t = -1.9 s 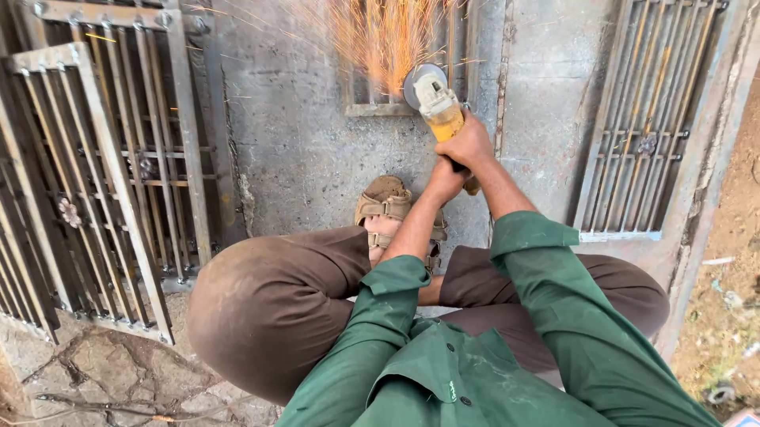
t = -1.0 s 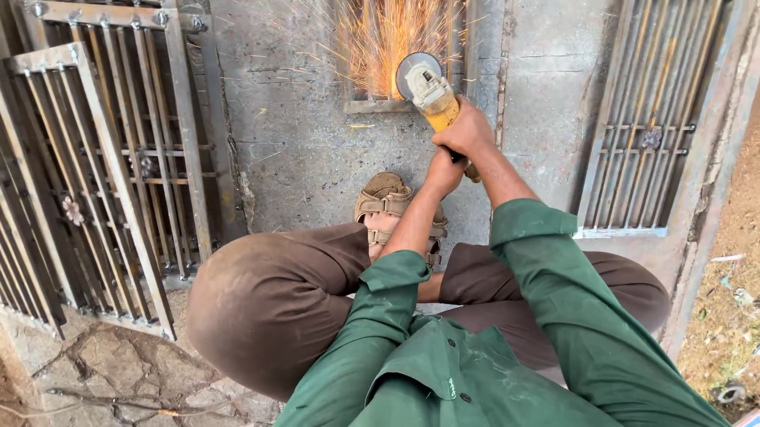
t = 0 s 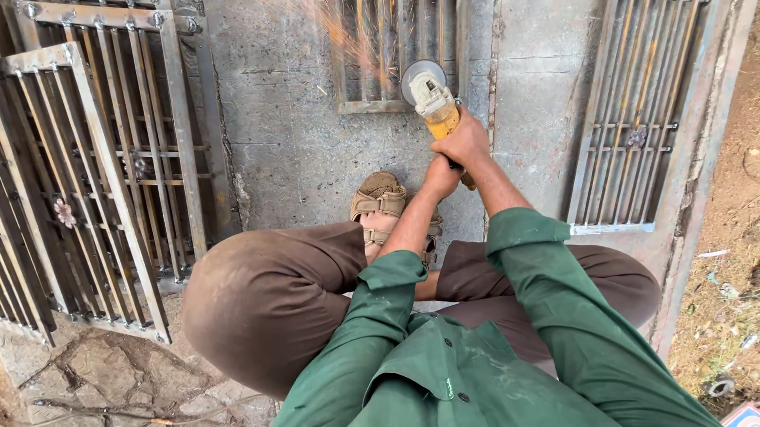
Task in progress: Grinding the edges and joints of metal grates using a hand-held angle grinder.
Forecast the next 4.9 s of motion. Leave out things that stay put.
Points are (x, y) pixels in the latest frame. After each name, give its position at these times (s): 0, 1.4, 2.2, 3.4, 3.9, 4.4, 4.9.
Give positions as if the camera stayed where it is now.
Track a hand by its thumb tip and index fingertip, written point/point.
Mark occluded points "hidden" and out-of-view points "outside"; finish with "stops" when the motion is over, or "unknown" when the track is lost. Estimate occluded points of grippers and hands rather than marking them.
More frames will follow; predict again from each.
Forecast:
left hand: (464, 165)/(462, 159) (474, 166)/(467, 151) (479, 164)/(463, 144) (474, 175)/(472, 165) stops

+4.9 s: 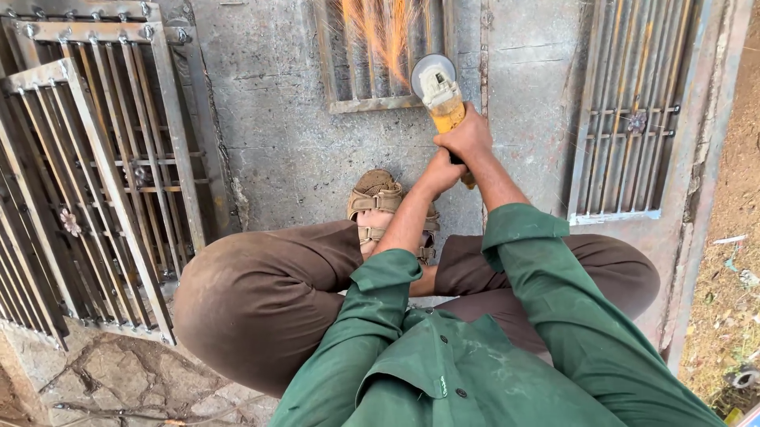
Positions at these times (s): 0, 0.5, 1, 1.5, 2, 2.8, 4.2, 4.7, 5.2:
yellow angle grinder: (446, 111) (436, 112) (472, 109) (455, 107) (455, 109) (458, 108) (464, 113) stops
left hand: (469, 168)/(470, 155) (471, 165)/(470, 154) (485, 178)/(474, 148) (483, 172)/(462, 144) (483, 173)/(460, 140) (483, 175)/(464, 139) (487, 180)/(470, 145) (485, 179)/(466, 140) (484, 181)/(464, 140)
right hand: (438, 139)/(459, 109) (435, 137)/(453, 105) (458, 136)/(478, 111) (446, 135)/(465, 106) (446, 133)/(464, 106) (449, 132)/(465, 102) (455, 137)/(473, 110) stops

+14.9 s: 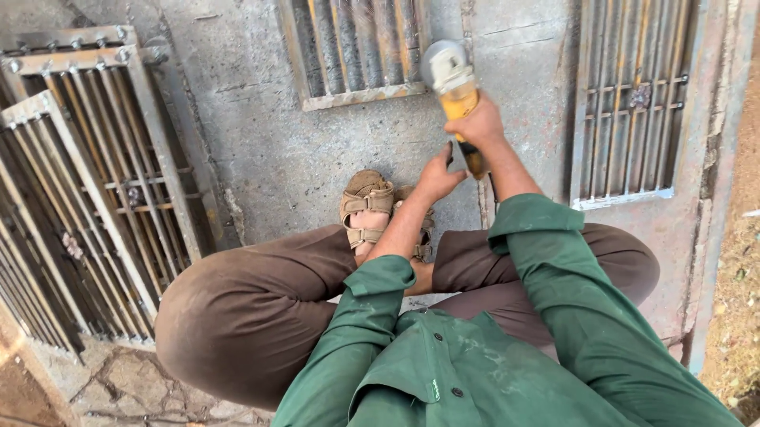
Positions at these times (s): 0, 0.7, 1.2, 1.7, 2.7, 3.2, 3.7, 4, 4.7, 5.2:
yellow angle grinder: (460, 101) (438, 93) (462, 99) (513, 114) (541, 199) (741, 219) (575, 277) (548, 307) (557, 295) (559, 306)
left hand: (468, 172)/(447, 139) (465, 168)/(449, 134) (459, 193)/(439, 139) (451, 199)/(458, 152) (507, 267)/(509, 219) (462, 217)/(451, 164) (547, 44)/(544, 3) outside/(729, 182) (666, 190)/(636, 144) (638, 171)/(635, 148)
right hand: (447, 119)/(466, 93) (433, 124)/(456, 91) (444, 123)/(460, 100) (481, 131)/(494, 112) (522, 249)/(520, 192) (685, 212)/(729, 214) (563, 267)/(568, 277) (535, 293)/(537, 315) (537, 285)/(561, 312) (556, 312)/(586, 340)

